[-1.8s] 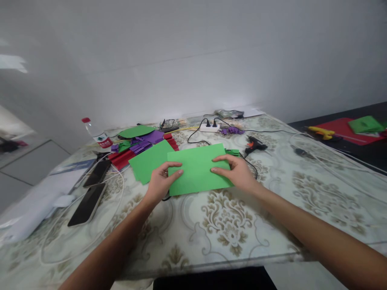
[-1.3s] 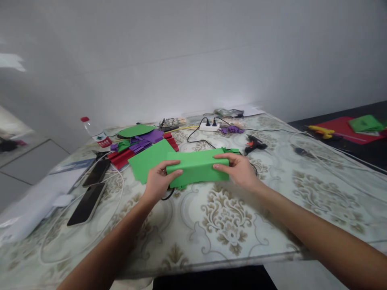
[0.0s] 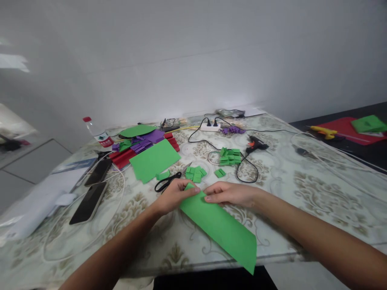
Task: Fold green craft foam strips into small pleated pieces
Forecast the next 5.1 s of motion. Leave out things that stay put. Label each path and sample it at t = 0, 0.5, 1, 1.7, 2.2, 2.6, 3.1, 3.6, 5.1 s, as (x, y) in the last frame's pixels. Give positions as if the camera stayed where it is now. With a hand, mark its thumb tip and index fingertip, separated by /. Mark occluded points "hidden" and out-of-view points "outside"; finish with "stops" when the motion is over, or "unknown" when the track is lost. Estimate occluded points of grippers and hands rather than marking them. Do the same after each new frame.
green craft sheet: (219, 227) (221, 224) (198, 206) (195, 213) (211, 226) (217, 217) (220, 210) (221, 210) (222, 215)
left hand: (201, 189)/(198, 195) (201, 188)/(199, 194) (184, 170)/(180, 176) (185, 169)/(181, 175) (198, 184)/(193, 189) (201, 195)/(200, 198) (193, 187)/(190, 190) (191, 187)/(188, 188) (198, 197)/(197, 199)
right hand: (205, 202)/(207, 207) (199, 193)/(206, 206) (200, 195)/(211, 207) (205, 212)/(211, 220) (200, 199)/(207, 203) (202, 201)/(206, 205) (205, 195)/(209, 199) (207, 194)/(208, 198) (207, 197)/(207, 199)

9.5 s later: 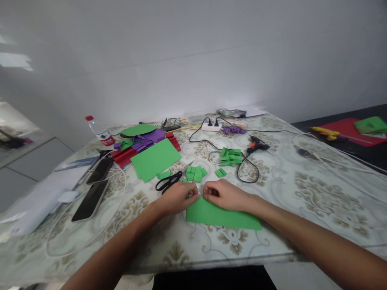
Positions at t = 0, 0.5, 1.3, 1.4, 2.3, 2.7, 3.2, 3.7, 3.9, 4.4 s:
green craft sheet: (223, 214) (220, 216) (205, 203) (205, 202) (190, 188) (191, 193) (188, 200) (185, 207) (184, 207) (183, 198)
left hand: (198, 195)/(196, 198) (199, 193)/(195, 196) (184, 172)/(184, 175) (184, 172)/(184, 176) (170, 163)/(171, 168) (182, 172)/(182, 174) (183, 175)/(185, 175) (197, 194)/(198, 196) (195, 195)/(196, 198) (191, 187)/(191, 189)
right hand: (206, 197)/(207, 199) (205, 196)/(205, 199) (208, 190)/(211, 195) (208, 191)/(210, 195) (211, 191)/(215, 195) (209, 193)/(213, 197) (208, 198)/(211, 202) (208, 198)/(208, 203) (208, 198)/(209, 202) (211, 184)/(213, 189)

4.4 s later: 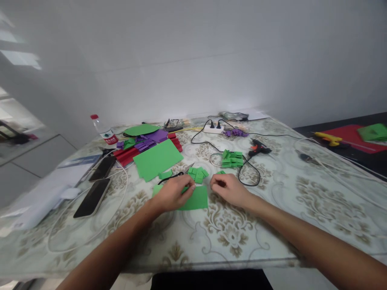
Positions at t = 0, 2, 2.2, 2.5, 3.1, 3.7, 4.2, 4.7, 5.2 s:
green craft sheet: (184, 198) (194, 202) (197, 217) (203, 219) (211, 234) (212, 245) (212, 245) (211, 242) (208, 234)
left hand: (193, 187)/(193, 190) (192, 174)/(197, 181) (194, 175)/(200, 182) (199, 186)/(198, 176) (200, 191)/(198, 189) (204, 194)/(202, 197) (204, 195)/(203, 198) (202, 189)/(202, 194) (200, 184)/(196, 191)
right hand: (213, 186)/(215, 191) (209, 178)/(213, 173) (207, 183)/(209, 179) (207, 182)/(207, 179) (207, 187)/(205, 187) (203, 194)/(204, 195) (203, 194)/(206, 196) (203, 190)/(206, 193) (205, 185)/(206, 189)

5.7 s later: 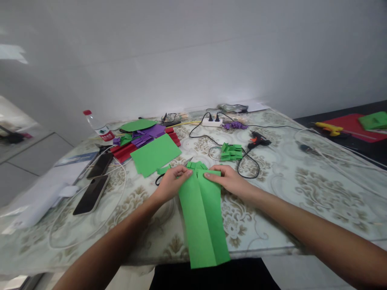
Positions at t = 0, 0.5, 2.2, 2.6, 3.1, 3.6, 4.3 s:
green craft sheet: (203, 214) (197, 206) (199, 185) (197, 185) (190, 181) (188, 174) (183, 165)
left hand: (194, 171)/(189, 178) (188, 166)/(186, 176) (185, 165)/(180, 177) (180, 163)/(177, 176) (179, 162)/(178, 174) (184, 165)/(178, 176) (180, 161)/(174, 172)
right hand: (203, 175)/(207, 180) (205, 171)/(213, 177) (205, 171)/(214, 190) (206, 170)/(216, 189) (209, 167)/(216, 188) (203, 173)/(215, 191) (200, 181)/(215, 196)

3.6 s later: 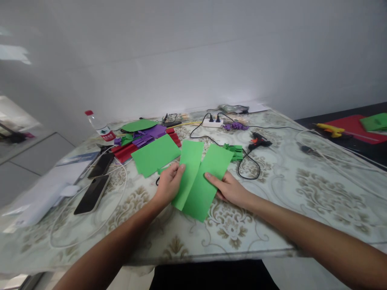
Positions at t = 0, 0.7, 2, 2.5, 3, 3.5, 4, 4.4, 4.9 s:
green craft sheet: (188, 175) (183, 165) (186, 159) (184, 158) (184, 158) (176, 154) (174, 153) (176, 155) (197, 186)
green craft strip: (207, 183) (205, 181) (213, 174) (215, 176) (216, 175) (218, 175) (219, 175) (216, 161) (218, 162)
left hand: (184, 166)/(179, 177) (181, 162)/(174, 173) (184, 163)/(182, 168) (183, 162)/(179, 169) (180, 161)/(177, 167) (176, 158)/(168, 166) (173, 156)/(165, 165) (176, 157)/(167, 167) (195, 185)/(194, 191)
right hand: (204, 174)/(215, 192) (200, 182)/(215, 197) (201, 181)/(211, 194) (200, 187)/(213, 199) (202, 187)/(214, 198) (202, 186)/(217, 199) (203, 187)/(218, 199) (214, 158)/(210, 172) (208, 167)/(215, 177)

